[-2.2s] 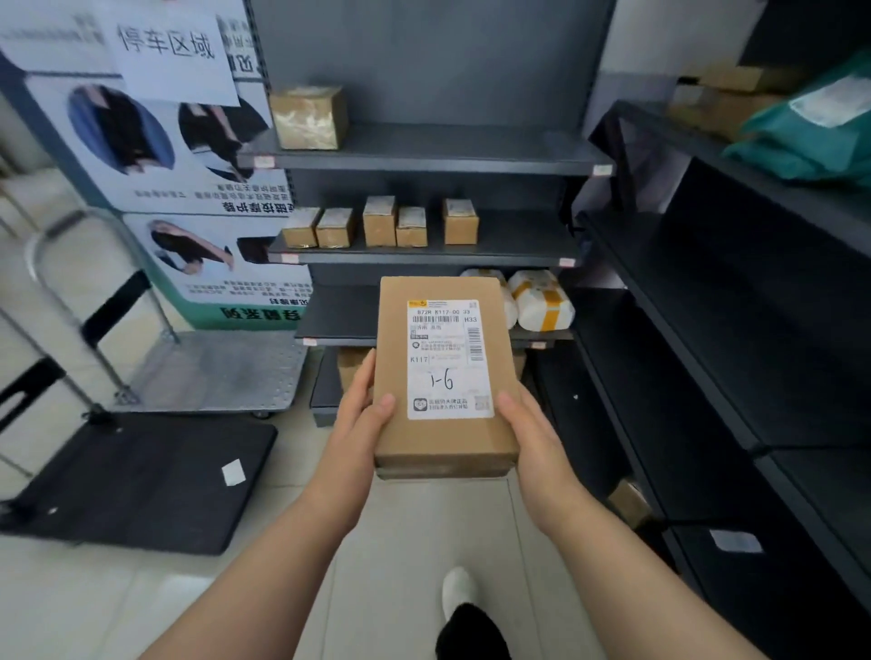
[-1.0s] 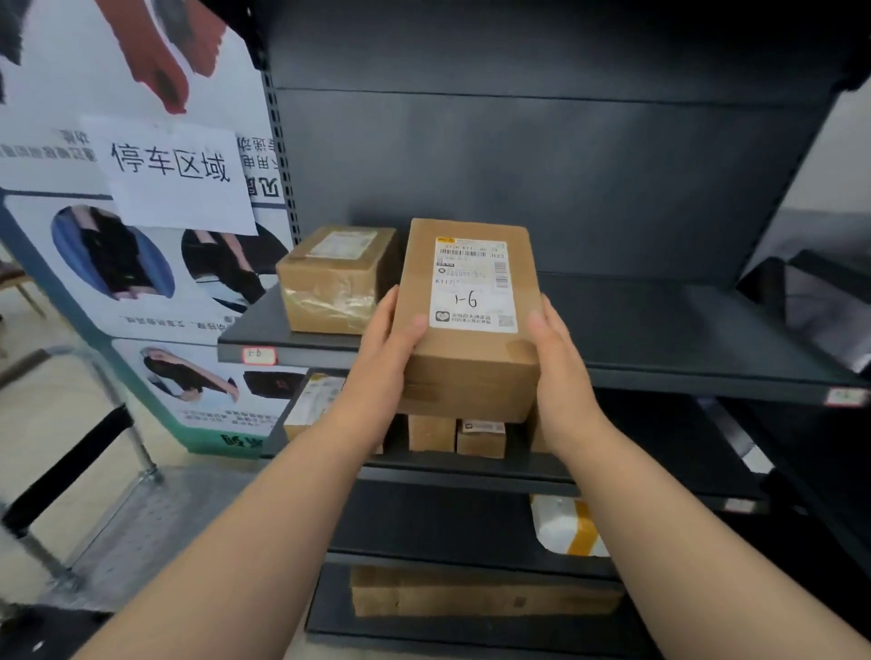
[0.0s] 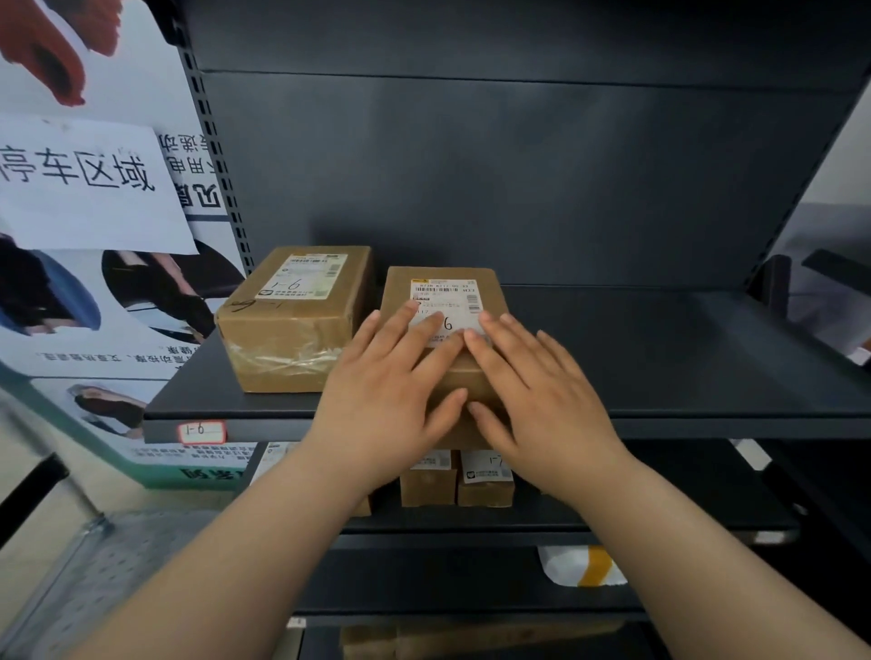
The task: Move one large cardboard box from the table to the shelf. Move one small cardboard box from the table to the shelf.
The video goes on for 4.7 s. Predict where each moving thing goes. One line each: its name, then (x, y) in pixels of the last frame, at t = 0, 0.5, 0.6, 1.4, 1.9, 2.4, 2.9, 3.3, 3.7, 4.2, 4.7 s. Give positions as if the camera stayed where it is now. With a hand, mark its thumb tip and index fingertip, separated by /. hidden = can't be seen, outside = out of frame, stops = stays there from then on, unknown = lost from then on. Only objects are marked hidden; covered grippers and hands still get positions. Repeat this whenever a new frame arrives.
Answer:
large cardboard box with white label: (444, 340) (440, 314) (436, 309) (442, 313) hidden hidden hidden hidden hidden hidden hidden
left hand: (459, 388)/(448, 338) (448, 339)/(434, 303) (447, 333)/(432, 299) (602, 382)/(604, 325) outside unknown
right hand: (474, 397)/(474, 331) (466, 351)/(464, 297) (464, 345)/(462, 292) (611, 389)/(633, 339) outside unknown

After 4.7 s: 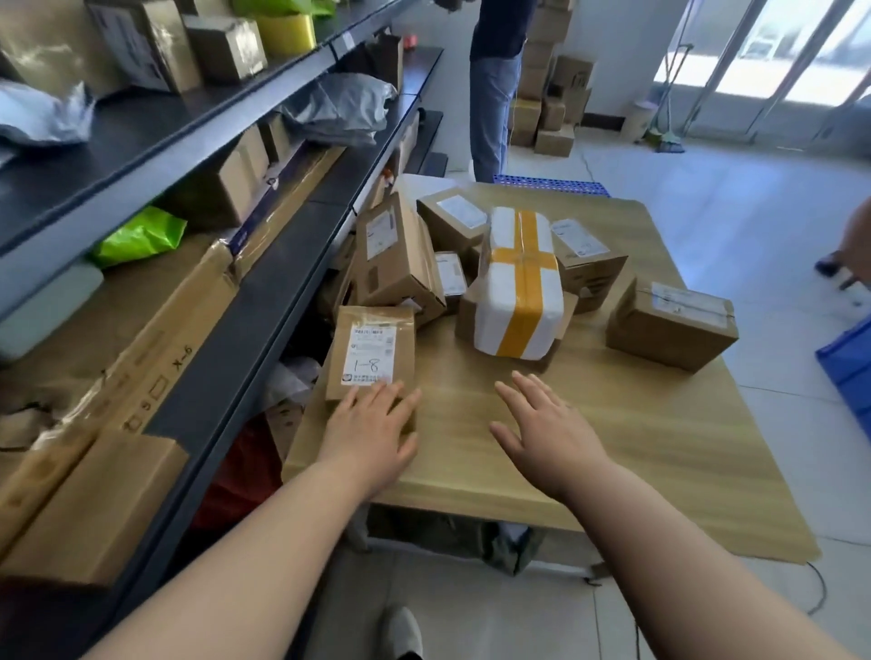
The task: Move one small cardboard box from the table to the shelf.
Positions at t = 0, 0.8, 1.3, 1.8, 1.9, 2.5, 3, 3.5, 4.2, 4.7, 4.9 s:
small narrow taped cardboard box: (672, 324) (672, 324) (672, 324) (671, 322) (673, 321) (635, 318) (645, 340) (640, 376) (652, 377) (662, 294) (588, 293)
left hand: (421, 423)/(421, 375) (573, 294)/(573, 248) (662, 329)/(659, 297) (673, 333)/(671, 305) (671, 335)/(671, 306) (645, 341)/(657, 313) (642, 370)/(644, 328) (648, 396)/(636, 358) (661, 380)/(626, 352) (705, 315)/(637, 273) (605, 310)/(570, 274)
right hand: (489, 416)/(496, 371) (627, 300)/(636, 263) (701, 332)/(703, 305) (714, 329)/(721, 303) (710, 331)/(719, 310) (692, 328)/(693, 308) (677, 358)/(677, 350) (684, 372)/(676, 391) (688, 376)/(668, 380) (733, 299)/(678, 298) (671, 298)/(611, 292)

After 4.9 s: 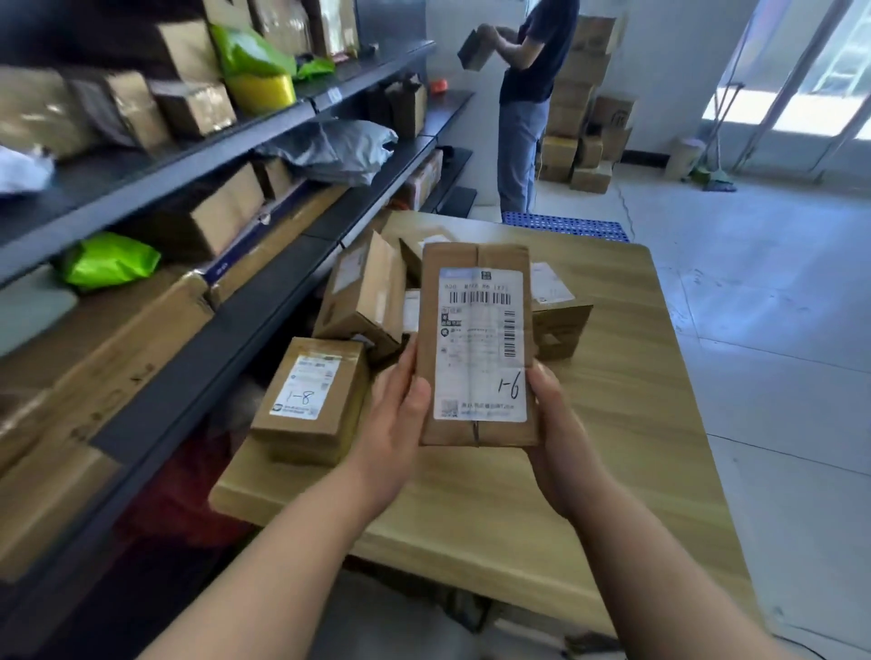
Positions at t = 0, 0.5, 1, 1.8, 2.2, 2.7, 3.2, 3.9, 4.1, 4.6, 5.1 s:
small narrow taped cardboard box: (478, 346) (21, 537) outside hidden hidden hidden hidden hidden hidden hidden hidden
left hand: (432, 369)/(427, 328) outside outside unknown
right hand: (519, 361)/(488, 348) (78, 531)/(99, 504) outside unknown

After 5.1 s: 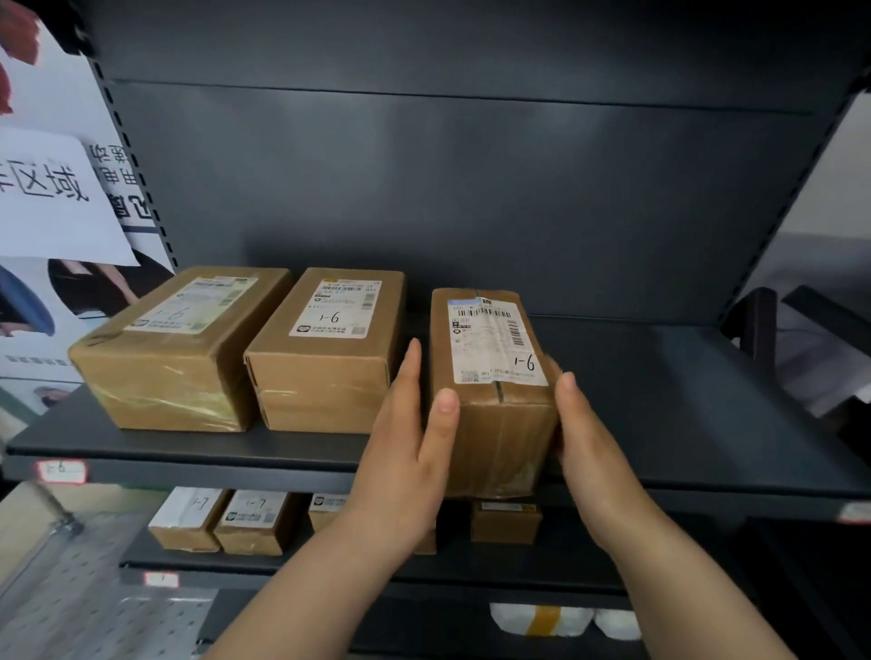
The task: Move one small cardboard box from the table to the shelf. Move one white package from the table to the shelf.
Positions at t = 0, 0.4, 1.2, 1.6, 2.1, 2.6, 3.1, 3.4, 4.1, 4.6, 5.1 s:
small narrow taped cardboard box: (490, 388) (480, 368) (476, 326) (471, 313) (471, 313) hidden hidden hidden hidden hidden hidden
left hand: (460, 392)/(416, 328) (500, 430)/(488, 352) (495, 353)/(473, 298) (548, 382)/(538, 314) outside unknown
right hand: (563, 372)/(528, 342) (494, 438)/(508, 332) (484, 368)/(492, 294) (536, 395)/(567, 311) outside unknown

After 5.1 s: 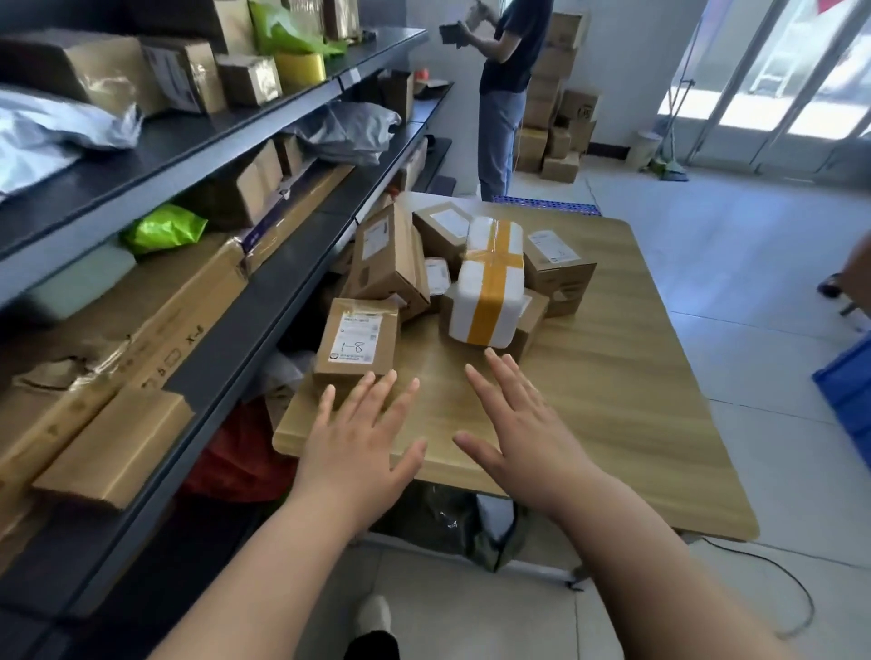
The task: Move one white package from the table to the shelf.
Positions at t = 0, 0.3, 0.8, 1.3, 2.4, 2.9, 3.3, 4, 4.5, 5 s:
white foam package with yellow tape: (489, 282) (489, 282) (489, 282) (489, 269) (491, 294) (496, 291) (476, 299) (409, 340) (257, 592) hidden
left hand: (421, 437)/(414, 363) (430, 345)/(427, 294) (421, 322)/(433, 282) (418, 292)/(421, 263) (475, 286)/(458, 262) (489, 300)/(477, 282) (455, 320)/(446, 289) (421, 379)/(397, 353) outside unknown
right hand: (451, 429)/(465, 355) (460, 348)/(488, 294) (447, 311)/(484, 270) (440, 288)/(489, 258) (517, 305)/(536, 295) (505, 305)/(509, 294) (477, 313)/(484, 305) (442, 368)/(431, 346) (356, 644)/(309, 572) unknown

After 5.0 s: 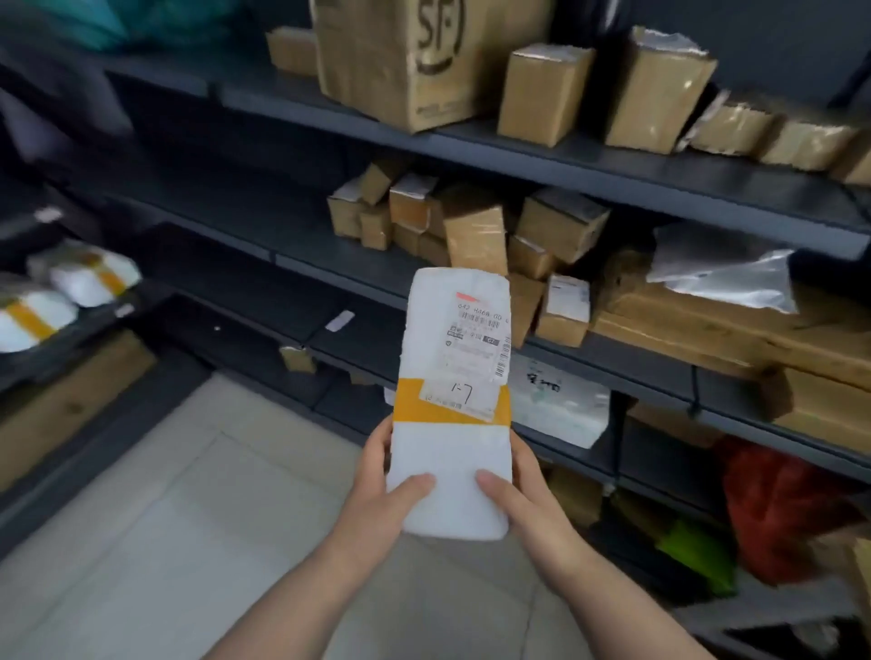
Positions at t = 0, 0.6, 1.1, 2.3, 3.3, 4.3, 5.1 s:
white foam package with yellow tape: (453, 401) (106, 362) (33, 311) outside outside outside outside
left hand: (432, 481)/(414, 417) (104, 416)/(83, 391) (46, 337)/(14, 334) outside outside outside outside
right hand: (473, 479)/(488, 423) (153, 392)/(150, 372) (71, 323)/(73, 311) outside outside outside outside

